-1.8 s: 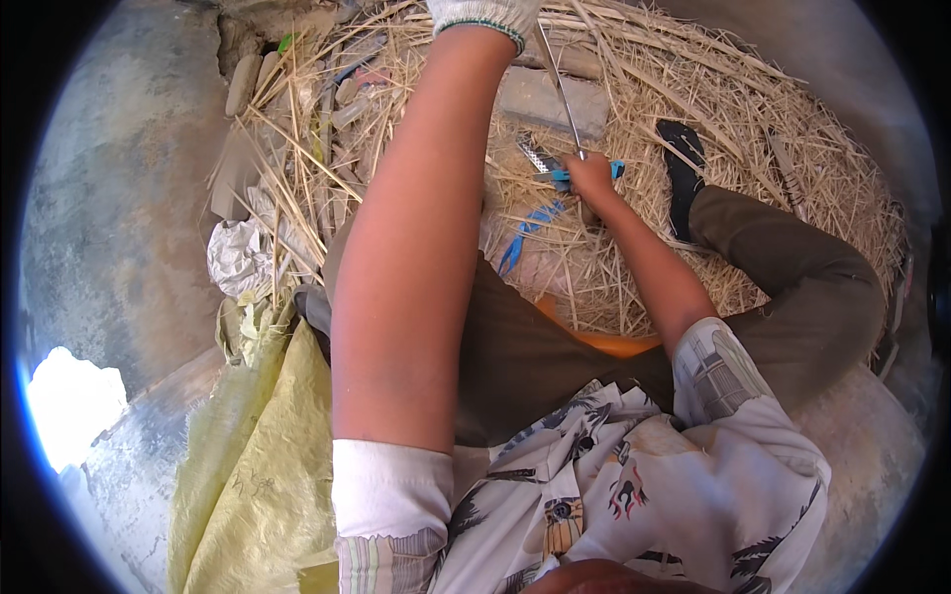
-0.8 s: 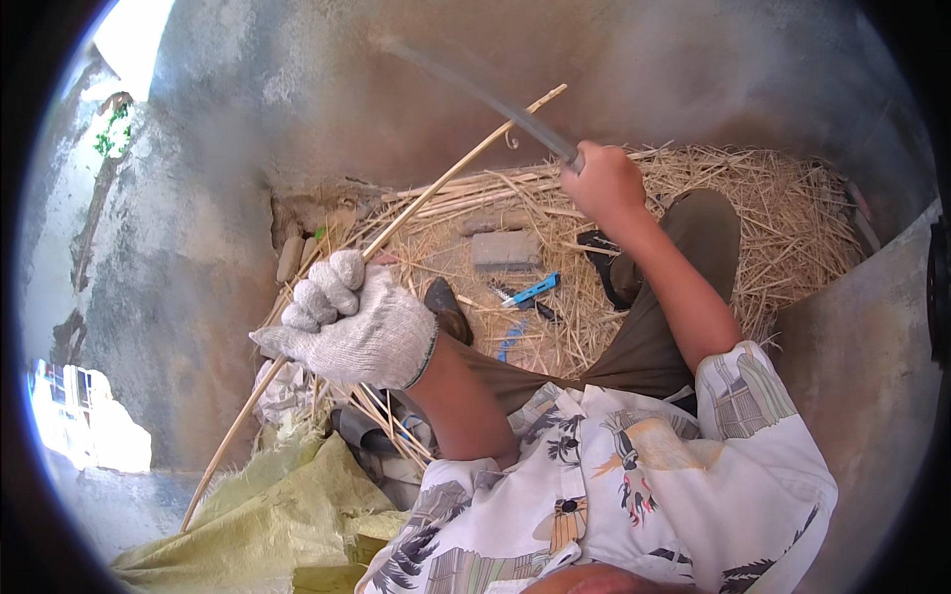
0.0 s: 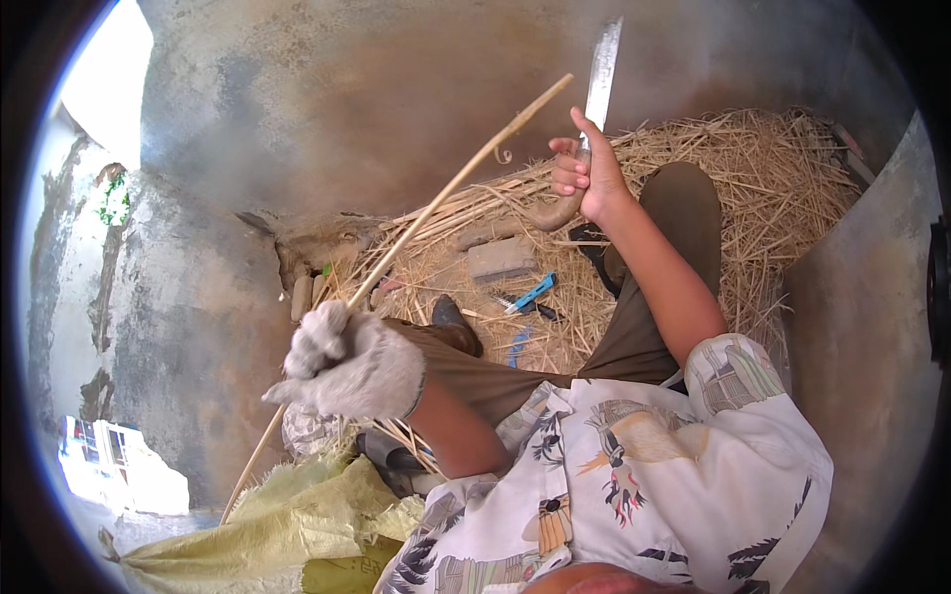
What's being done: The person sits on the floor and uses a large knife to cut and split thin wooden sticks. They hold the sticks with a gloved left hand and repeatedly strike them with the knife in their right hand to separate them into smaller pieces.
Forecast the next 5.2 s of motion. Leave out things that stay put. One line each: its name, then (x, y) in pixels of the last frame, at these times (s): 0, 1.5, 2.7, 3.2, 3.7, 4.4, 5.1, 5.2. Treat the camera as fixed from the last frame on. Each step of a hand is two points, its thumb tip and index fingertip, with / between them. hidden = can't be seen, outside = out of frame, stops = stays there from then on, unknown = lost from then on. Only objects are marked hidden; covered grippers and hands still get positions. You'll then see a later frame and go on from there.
large knife with curved wooden handle: (596, 107) (633, 110) (584, 114) (585, 26) (661, 20) (510, 117) (473, 189) (465, 169)
long thin wooden stick: (354, 303) (560, 220) (523, 245) (510, 199) (536, 192) (502, 269) (495, 284) (492, 281)
left hand: (267, 395)/(323, 378) (576, 298)/(573, 285) (559, 236)/(567, 216) (547, 140)/(553, 161) (560, 109)/(578, 123) (516, 235)/(509, 201) (498, 251)/(502, 225) (495, 250)/(498, 226)
right hand: (573, 118)/(561, 147) (599, 131)/(616, 141) (560, 140)/(578, 152) (594, 27)/(586, 72) (615, 42)/(629, 66) (536, 141)/(537, 130) (534, 169)/(537, 160) (527, 164)/(530, 154)

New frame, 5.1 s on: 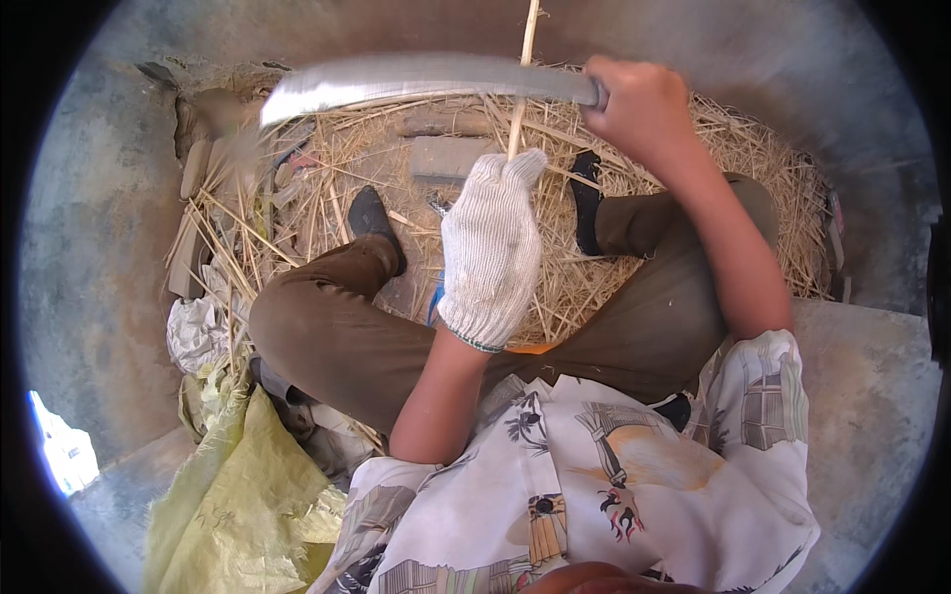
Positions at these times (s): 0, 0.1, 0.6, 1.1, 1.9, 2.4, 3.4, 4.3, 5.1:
large knife with curved wooden handle: (483, 77) (484, 46) (456, 86) (468, 14) (451, 33) (450, 89) (536, 8) (471, 10) (456, 56)
long thin wooden stick: (498, 245) (495, 240) (483, 249) (478, 242) (481, 255) (492, 270) (476, 270) (485, 253) (481, 271)
left hand: (517, 196)/(535, 159) (513, 194)/(529, 158) (501, 190)/(518, 164) (497, 180)/(513, 146) (522, 188)/(522, 170) (513, 169)/(519, 192) (502, 162)/(508, 183) (505, 191)/(518, 155) (513, 162)/(511, 185)
right hand: (588, 90)/(596, 81) (581, 79)/(590, 69) (573, 88)/(583, 79) (555, 70)/(563, 64) (550, 78)/(559, 69) (563, 89)/(571, 78) (587, 73)/(594, 77) (557, 68)/(563, 57) (553, 96)/(561, 87)

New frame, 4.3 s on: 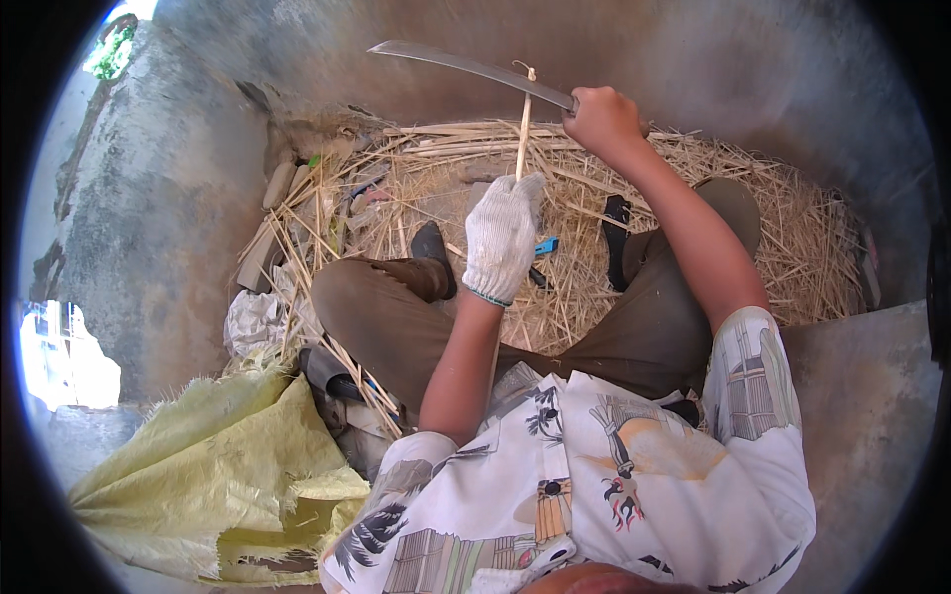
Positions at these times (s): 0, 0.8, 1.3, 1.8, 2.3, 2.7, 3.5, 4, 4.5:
large knife with curved wooden handle: (502, 76) (494, 110) (493, 98) (501, 92) (572, 54) (485, 102) (495, 88) (506, 74) (540, 50)
left hand: (524, 206)/(534, 181) (524, 179)/(525, 198) (512, 200)/(520, 175) (515, 204)/(519, 175) (521, 173)/(524, 204) (525, 175)/(526, 209) (534, 181)/(535, 212) (531, 212)/(537, 186) (533, 210)/(541, 181)
right hand: (567, 117)/(573, 109) (565, 139)/(573, 133) (563, 132)/(568, 125) (569, 123)/(576, 116) (593, 108)/(596, 111) (571, 122)/(578, 119) (564, 123)/(573, 116) (566, 126)/(571, 118) (580, 104)/(587, 101)

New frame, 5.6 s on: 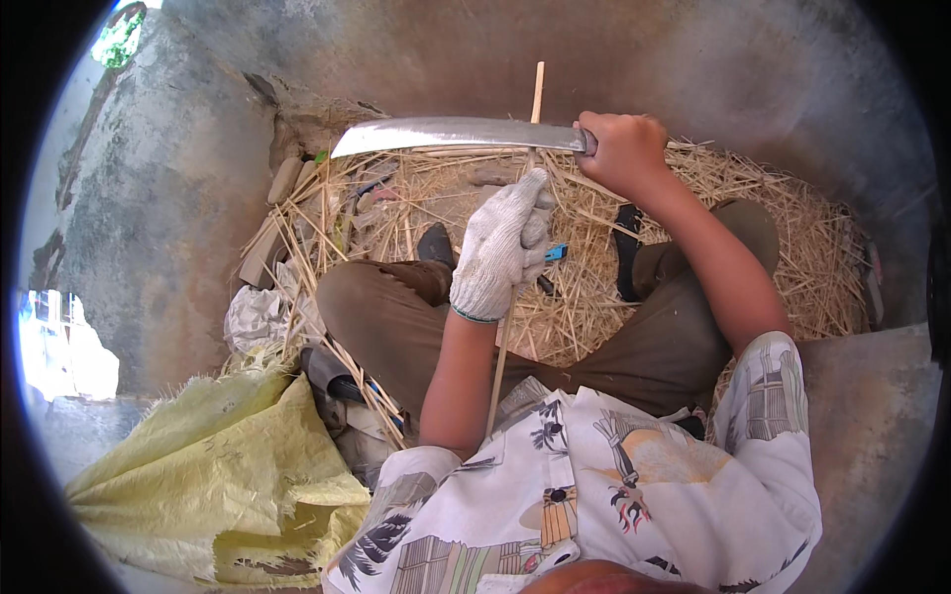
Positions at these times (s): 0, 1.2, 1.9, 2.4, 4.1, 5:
large knife with curved wooden handle: (493, 132) (383, 97) (398, 86) (410, 108) (463, 88) (479, 69)
long thin wooden stick: (514, 261) (439, 264) (459, 246) (465, 247) (509, 262) (514, 262)
left hand: (534, 178)/(546, 206) (435, 179)/(450, 209) (459, 168)/(475, 201) (468, 166)/(479, 202) (523, 227)/(531, 179) (524, 228)/(534, 182)
right hand: (582, 146)/(587, 137) (465, 100)/(476, 97) (491, 102)/(499, 100) (498, 98)/(511, 97) (551, 121)/(560, 113) (557, 100)/(563, 94)

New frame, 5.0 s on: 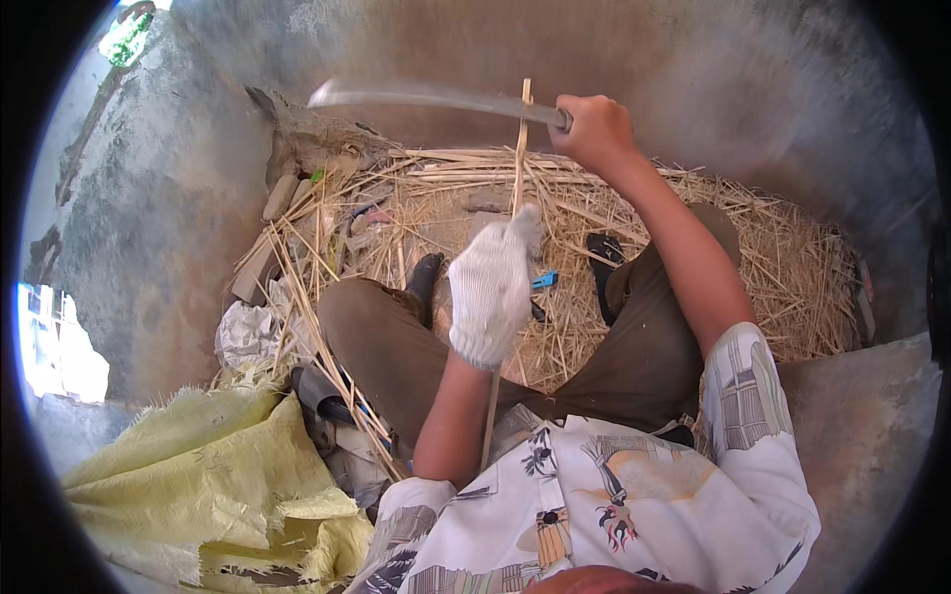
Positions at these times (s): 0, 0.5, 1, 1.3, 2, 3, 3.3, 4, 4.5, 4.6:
large knife with curved wooden handle: (475, 101) (581, 51) (492, 100) (491, 91) (470, 147) (463, 163) (507, 102) (462, 133) (486, 97) (453, 168)
left hand: (515, 260)/(526, 216) (524, 255)/(529, 220) (511, 262)/(512, 222) (506, 269)/(504, 227) (507, 265)/(505, 226) (504, 244)/(504, 226) (510, 238)/(505, 237) (525, 238)/(520, 230) (517, 255)/(525, 219) (514, 256)/(518, 216)
right hand: (551, 133)/(556, 127) (587, 101)/(593, 114) (558, 143)/(568, 140) (559, 138)/(566, 134) (555, 161)/(564, 156) (546, 168)/(549, 160) (578, 137)/(584, 135) (547, 157)/(553, 152) (550, 151)/(555, 143) (547, 166)/(550, 157)

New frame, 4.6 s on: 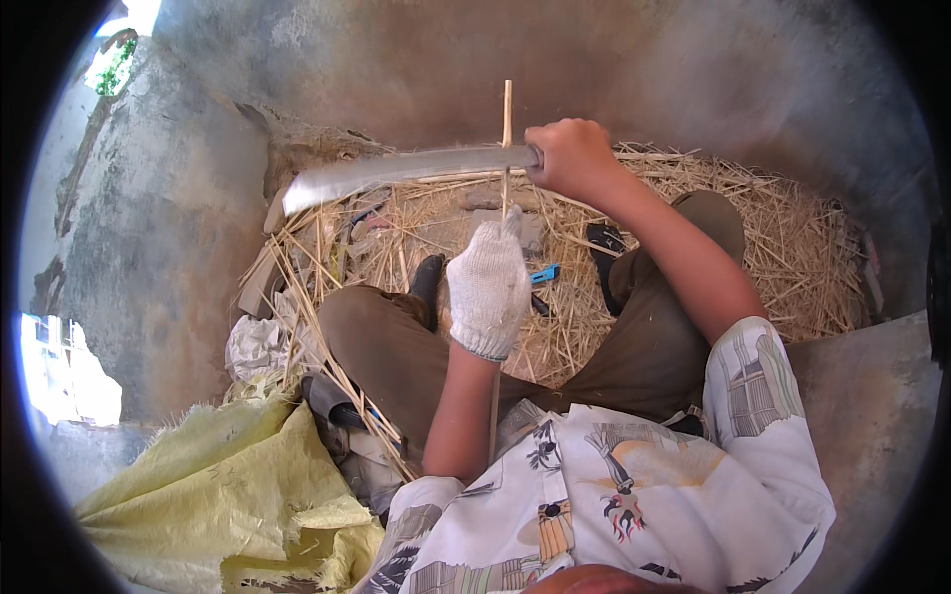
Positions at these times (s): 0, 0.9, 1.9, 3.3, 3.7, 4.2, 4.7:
large knife with curved wooden handle: (443, 162) (471, 87) (490, 75) (658, 95) (663, 114) (651, 106) (634, 63)
long thin wooden stick: (499, 291) (505, 285) (506, 282) (364, 244) (341, 224) (292, 193) (238, 297)
left hand: (509, 246)/(511, 206) (519, 207)/(518, 243) (513, 206)/(521, 240) (400, 208)/(406, 186) (363, 185)/(373, 167) (325, 115)/(315, 119) (219, 240)/(207, 239)
right hand: (538, 153)/(541, 144) (544, 126)/(552, 121) (553, 117)/(563, 118) (638, 63)/(641, 81) (632, 66)/(633, 76) (619, 70)/(621, 79) (598, 81)/(613, 90)

